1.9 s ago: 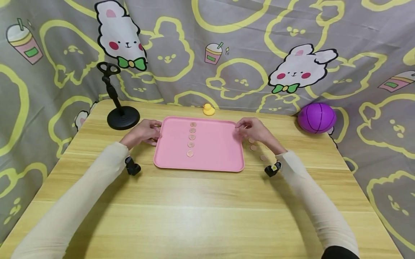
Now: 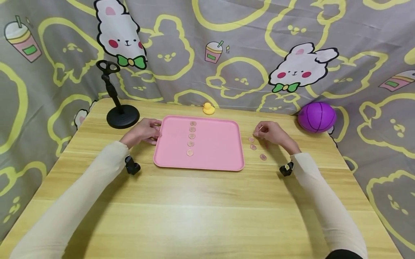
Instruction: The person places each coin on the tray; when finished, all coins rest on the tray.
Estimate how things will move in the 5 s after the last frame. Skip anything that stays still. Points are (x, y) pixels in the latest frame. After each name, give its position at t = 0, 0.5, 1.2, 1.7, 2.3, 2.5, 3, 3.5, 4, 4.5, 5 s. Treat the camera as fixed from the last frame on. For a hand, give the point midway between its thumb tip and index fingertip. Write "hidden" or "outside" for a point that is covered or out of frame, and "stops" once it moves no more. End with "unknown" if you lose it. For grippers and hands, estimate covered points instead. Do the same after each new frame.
copper coin: (256, 135) (246, 129) (218, 127) (206, 126) (201, 124) stops
right hand: (257, 134) (246, 127) (221, 125) (207, 124) (202, 122) (202, 122) (202, 123) (206, 119) (217, 117) (233, 119) (247, 124)

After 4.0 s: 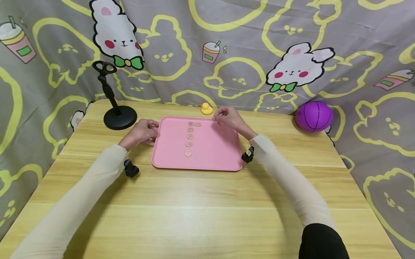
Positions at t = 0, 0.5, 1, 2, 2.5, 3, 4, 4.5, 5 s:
copper coin: (249, 139) (249, 139) (249, 139) (249, 139) (250, 137) (238, 128) (211, 131) (201, 131) (199, 130)
right hand: (215, 118) (230, 119) (245, 124) (250, 138) (251, 135) (240, 126) (213, 130) (203, 131) (202, 131)

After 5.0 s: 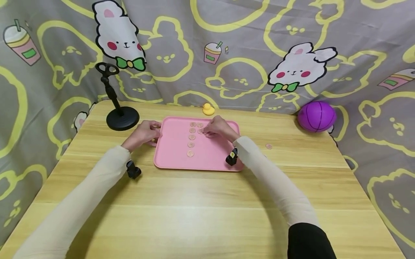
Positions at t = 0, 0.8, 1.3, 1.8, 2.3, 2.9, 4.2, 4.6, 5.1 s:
copper coin: (269, 146) (269, 146) (269, 146) (269, 146) (269, 146) (269, 146) (268, 144) (260, 137) (242, 134)
right hand: (203, 132) (205, 127) (218, 124) (243, 126) (261, 133) (271, 143) (269, 142) (262, 136) (243, 132)

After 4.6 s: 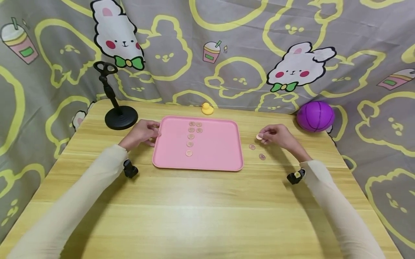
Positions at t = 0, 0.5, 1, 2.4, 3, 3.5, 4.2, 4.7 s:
copper coin: (259, 137) (240, 133) (222, 131) (201, 137) stops
right hand: (261, 136) (242, 131) (224, 132) (203, 136) (202, 137) (202, 136) (217, 130) (235, 126)

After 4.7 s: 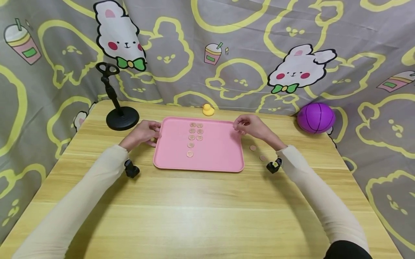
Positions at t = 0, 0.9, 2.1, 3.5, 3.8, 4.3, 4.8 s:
copper coin: (253, 147) (253, 147) (253, 148) (249, 141) (245, 139) (241, 133) (225, 135)
right hand: (236, 127) (256, 141) (254, 148) (251, 140) (247, 138) (244, 132) (226, 134)

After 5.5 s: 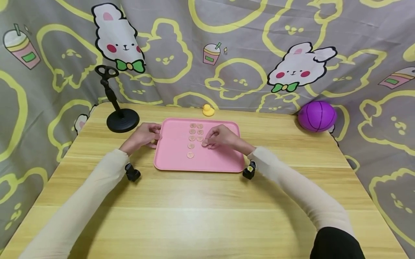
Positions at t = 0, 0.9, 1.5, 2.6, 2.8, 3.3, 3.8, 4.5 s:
right hand: (206, 142) (202, 145) (203, 145) (223, 141) (229, 141) (243, 142) (256, 149) (264, 158)

